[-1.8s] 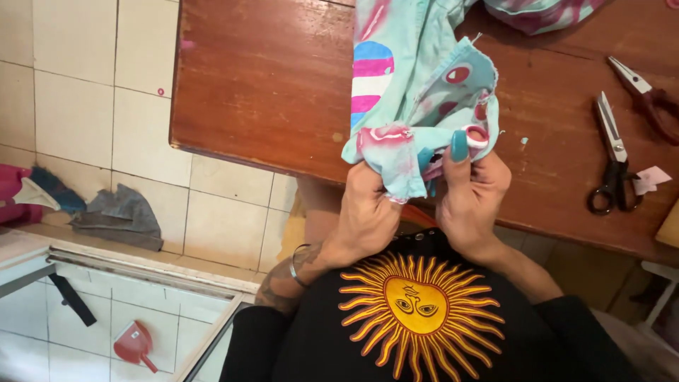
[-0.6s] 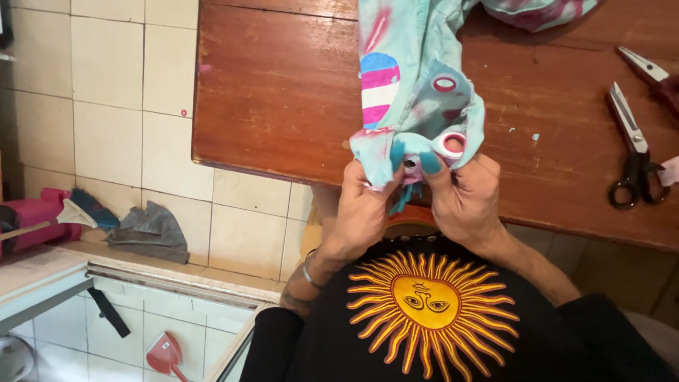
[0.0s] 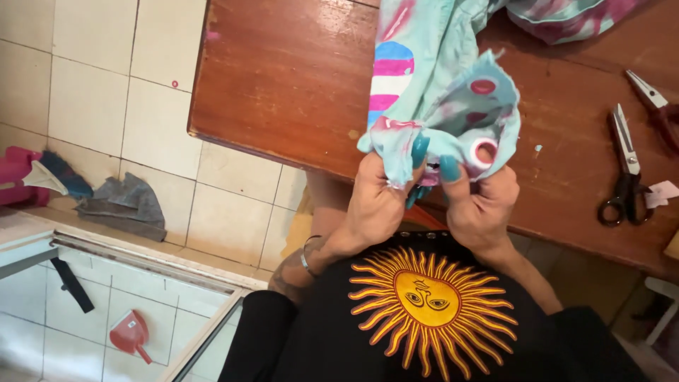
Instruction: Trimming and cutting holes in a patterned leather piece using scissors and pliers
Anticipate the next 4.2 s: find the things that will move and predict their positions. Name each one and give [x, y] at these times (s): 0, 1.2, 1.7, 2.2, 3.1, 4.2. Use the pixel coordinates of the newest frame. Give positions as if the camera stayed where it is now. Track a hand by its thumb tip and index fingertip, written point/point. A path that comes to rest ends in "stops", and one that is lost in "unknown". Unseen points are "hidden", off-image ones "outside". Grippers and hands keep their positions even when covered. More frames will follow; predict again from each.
turquoise and pink patterned garment: [430, 85] [443, 86] [435, 77] [444, 84] [456, 89] [442, 72]
left hand: [431, 148]/[434, 167] [451, 165]/[449, 171] [447, 125]/[443, 145] [456, 167]/[466, 174] [477, 167]/[473, 173] [427, 149]/[419, 131]
right hand: [450, 162]/[448, 181] [457, 159]/[448, 173] [459, 149]/[441, 165] [455, 151]/[452, 179] [479, 146]/[476, 146] [437, 160]/[468, 150]

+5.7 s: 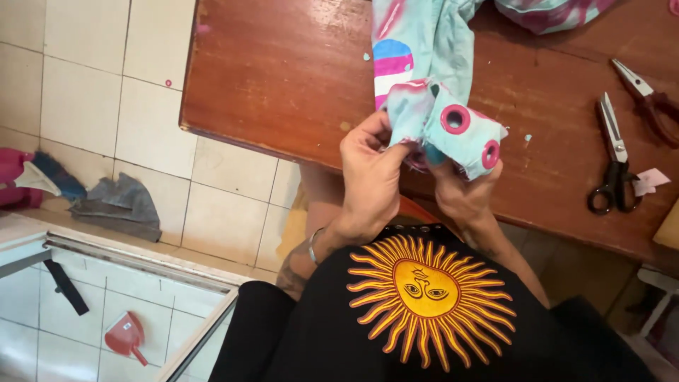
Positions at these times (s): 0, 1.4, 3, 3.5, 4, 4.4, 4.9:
turquoise and pink patterned garment: [430, 66] [434, 36] outside outside outside outside outside
left hand: [422, 141]/[414, 135] [389, 111]/[396, 121] [369, 91]/[386, 96] [378, 97]/[394, 104] [365, 97]/[382, 99] [362, 98]/[381, 101] [366, 103]/[387, 107]
right hand: [423, 151]/[436, 139] [479, 132]/[446, 144] unknown

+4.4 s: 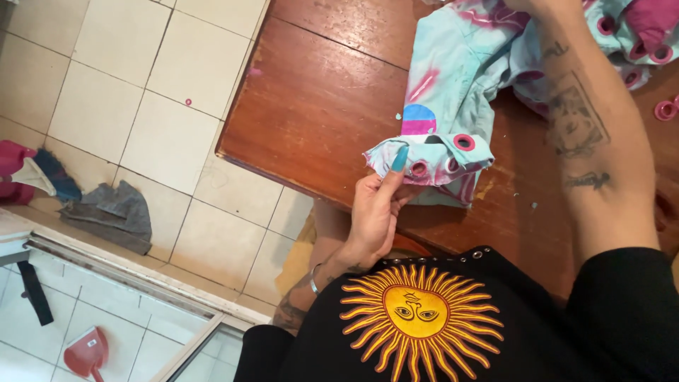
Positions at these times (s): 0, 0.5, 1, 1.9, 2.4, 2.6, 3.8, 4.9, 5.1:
turquoise and pink patterned garment: [456, 85] [457, 91] [454, 92] [459, 106] [466, 104] [464, 107] [481, 121] [471, 101] [470, 98]
red-handled pliers: [662, 209] [662, 209] [662, 209] [662, 209] [662, 209] [662, 209] [662, 209] [671, 173] [565, 214]
white grommet ring: hidden hidden hidden hidden [463, 182] [461, 187] [480, 197] [463, 165] [463, 166]
left hand: [403, 162]/[418, 166] [406, 167]/[423, 171] [416, 161]/[433, 166] [444, 167]/[447, 166] [461, 175]/[452, 152] [454, 183]/[454, 166] [479, 181]/[476, 160] [455, 157]/[447, 137] [456, 156]/[452, 142]

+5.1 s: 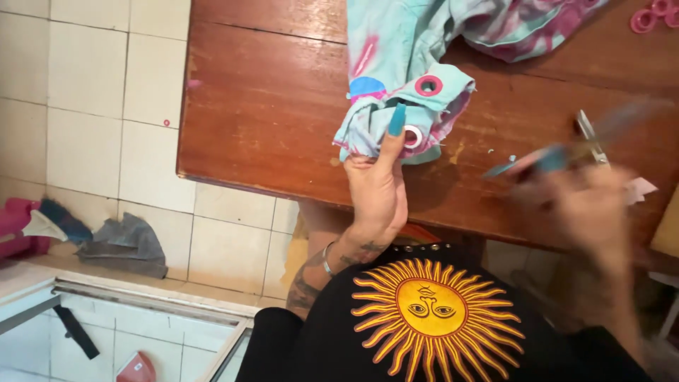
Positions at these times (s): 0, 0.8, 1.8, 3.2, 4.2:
turquoise and pink patterned garment: [401, 59] [396, 66] [392, 71] [397, 68] [390, 71]
red-handled pliers: [536, 164] [439, 185] [434, 184] [434, 180] [430, 180]
left hand: [400, 127]/[394, 112] [401, 130]/[386, 114] [396, 134]/[385, 122] [403, 149]/[403, 154] [392, 145]/[398, 153]
right hand: [539, 162]/[523, 171] [434, 204]/[436, 197] [419, 198]/[434, 202] [424, 185]/[446, 208] [418, 189]/[442, 208]

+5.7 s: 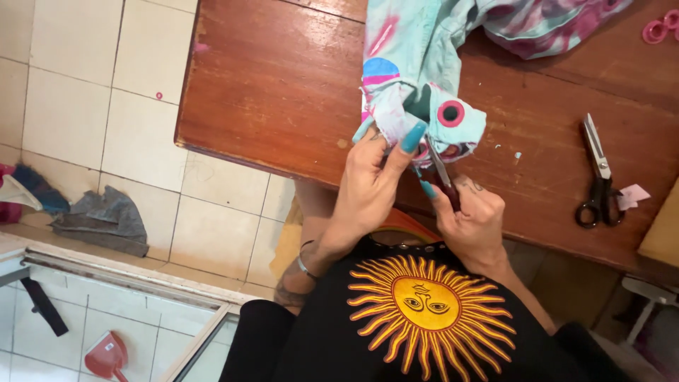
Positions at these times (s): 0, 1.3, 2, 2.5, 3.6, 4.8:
turquoise and pink patterned garment: [418, 62] [439, 71] [446, 46] [440, 55] [456, 50] [452, 32]
red-handled pliers: [443, 177] [503, 181] [513, 177] [510, 173] [504, 191] [496, 162]
white grommet ring: hidden [459, 159] [479, 117] [487, 126] [494, 139] [479, 120]
left hand: [418, 138]/[418, 154] [425, 163]/[435, 152] [459, 120]/[461, 112] [465, 127]/[465, 135] [481, 130]/[474, 123] [472, 121]/[474, 110]
right hand: [432, 186]/[448, 201] [488, 200]/[492, 204] [504, 197]/[511, 176] [500, 190]/[510, 190] [490, 203]/[518, 212] [481, 171]/[488, 184]

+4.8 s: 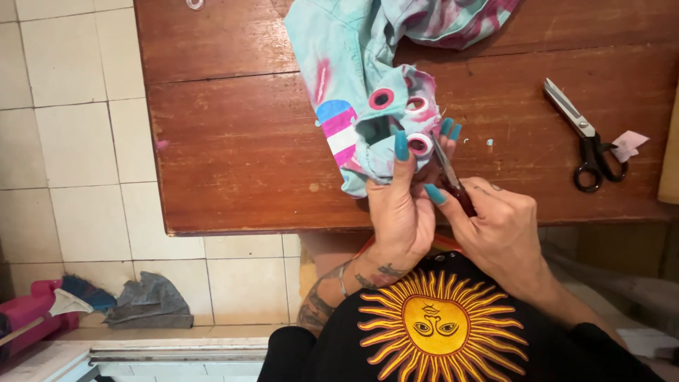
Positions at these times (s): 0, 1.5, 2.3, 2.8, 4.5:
red-handled pliers: [451, 178] [476, 199] [477, 212] [486, 216] [611, 55]
white grommet ring: [419, 144] [433, 182] [429, 180] [429, 191] hidden
left hand: [410, 149]/[412, 134] [410, 166]/[442, 157] [406, 167]/[427, 166] [411, 175]/[429, 177] [329, 115]/[359, 99]
right hand: [438, 192]/[452, 200] [474, 222]/[500, 244] [486, 241]/[484, 251] [490, 242]/[498, 243] [602, 67]/[634, 90]

